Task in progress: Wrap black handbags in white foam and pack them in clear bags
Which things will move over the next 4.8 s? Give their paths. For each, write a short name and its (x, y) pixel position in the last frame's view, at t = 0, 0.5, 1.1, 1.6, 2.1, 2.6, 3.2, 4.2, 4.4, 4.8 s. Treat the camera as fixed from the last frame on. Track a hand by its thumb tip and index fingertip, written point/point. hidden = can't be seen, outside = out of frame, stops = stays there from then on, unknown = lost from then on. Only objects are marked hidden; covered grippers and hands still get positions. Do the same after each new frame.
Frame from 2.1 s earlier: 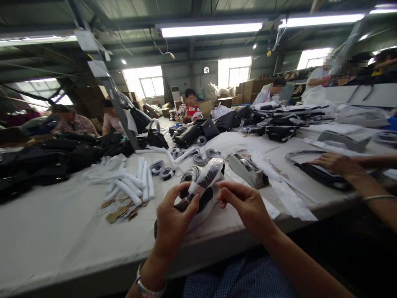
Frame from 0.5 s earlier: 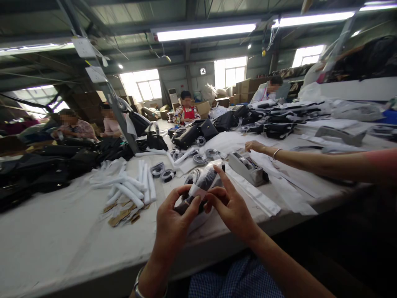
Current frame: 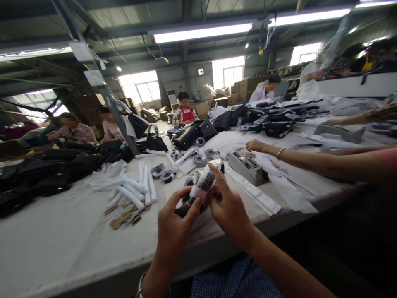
black handbag wrapped in white foam: (195, 207) (199, 207) (198, 195) stops
brown and white hang tag with string: hidden (166, 210) (166, 210) (166, 210) (166, 210) (131, 218) (150, 219) (199, 203) (198, 206) (195, 214)
left hand: (200, 199)/(195, 191) (191, 214)/(188, 197) (164, 208)/(162, 212) (159, 201)/(157, 201) (159, 221)/(157, 217) (133, 191)/(132, 194) (135, 182)/(136, 184) (196, 209)/(195, 202) (194, 202)/(196, 203) (172, 194)/(177, 203)
right hand: (209, 197)/(213, 165) (200, 189)/(218, 162) (208, 189)/(221, 160) (210, 216)/(206, 206) (208, 236)/(200, 226) (185, 229)/(173, 224) (156, 212)/(150, 196) (212, 198)/(200, 191) (215, 197)/(203, 191) (214, 196)/(207, 197)

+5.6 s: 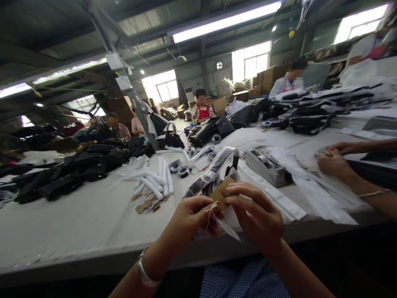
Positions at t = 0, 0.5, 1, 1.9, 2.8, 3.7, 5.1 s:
black handbag wrapped in white foam: (210, 184) (210, 184) (210, 184) (210, 184) (205, 197) (194, 198) (194, 198)
brown and white hang tag with string: (222, 195) (229, 194) (227, 196) (206, 202) (197, 202) (183, 212) (169, 210)
left hand: (219, 205)/(222, 213) (234, 216)/(231, 206) (221, 207)/(220, 206) (204, 185)/(205, 189) (192, 202)/(201, 194) (173, 197)/(176, 182) (163, 216)/(151, 200)
right hand: (236, 201)/(227, 201) (240, 203)/(233, 206) (239, 202)/(240, 188) (214, 217)/(209, 197) (196, 200)/(195, 201) (185, 215)/(178, 212) (181, 198)/(184, 184)

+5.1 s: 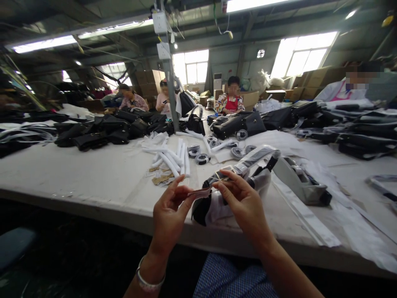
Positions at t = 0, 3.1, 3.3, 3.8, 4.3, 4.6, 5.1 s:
black handbag with gold clasp: (229, 127) (229, 127) (229, 127) (224, 125) (242, 112) (234, 156) (234, 213)
left hand: (195, 197)/(184, 177) (266, 178)/(268, 185) (257, 172)/(261, 180) unknown
right hand: (219, 185)/(220, 171) (244, 138)/(243, 140) (233, 127)/(233, 131) (222, 123)/(222, 126) (251, 103)/(252, 103) (261, 150)/(253, 143) (258, 230)/(247, 198)

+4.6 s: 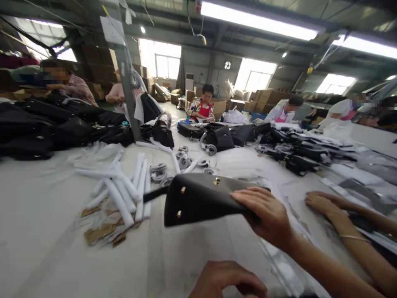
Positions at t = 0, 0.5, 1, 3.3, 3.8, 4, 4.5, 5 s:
black handbag with gold clasp: (208, 199) (217, 294) (218, 278) (220, 272) stops
white foam sheet: hidden hidden hidden (237, 162) (232, 161) (232, 158) (223, 233) (203, 247)
left hand: outside/(264, 290) outside/(198, 287) outside/(204, 261) unknown
right hand: (241, 207)/(232, 198) outside/(224, 268) (215, 262)/(214, 251) (239, 165)/(243, 165) (240, 158)/(241, 158) (239, 154)/(238, 155) (233, 272)/(230, 270) (212, 291)/(199, 255)

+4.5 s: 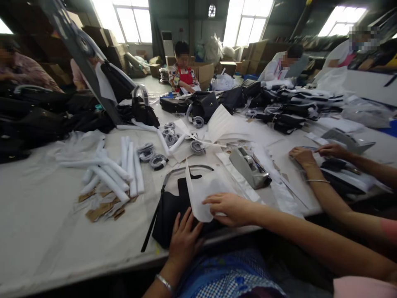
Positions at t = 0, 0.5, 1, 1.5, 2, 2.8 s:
white foam sheet: (208, 192) (192, 206) (194, 209) (196, 205) stops
left hand: (205, 236)/(205, 219) (202, 236)/(203, 219) (199, 247)/(203, 232) (197, 222)/(194, 201) (197, 223)/(193, 202) (197, 229)/(200, 212)
right hand: (217, 217)/(214, 217) (201, 233)/(189, 212) (205, 230)/(189, 212) (205, 228)/(193, 206) (206, 228)/(199, 217) (209, 223)/(198, 214)

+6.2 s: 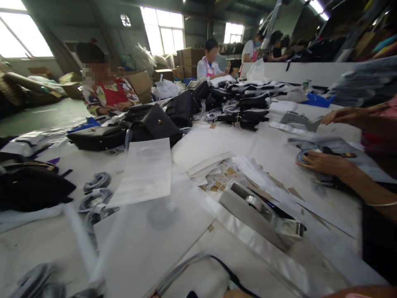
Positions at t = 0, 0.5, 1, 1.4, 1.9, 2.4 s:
right hand: (268, 235)/(250, 234) outside outside outside outside outside

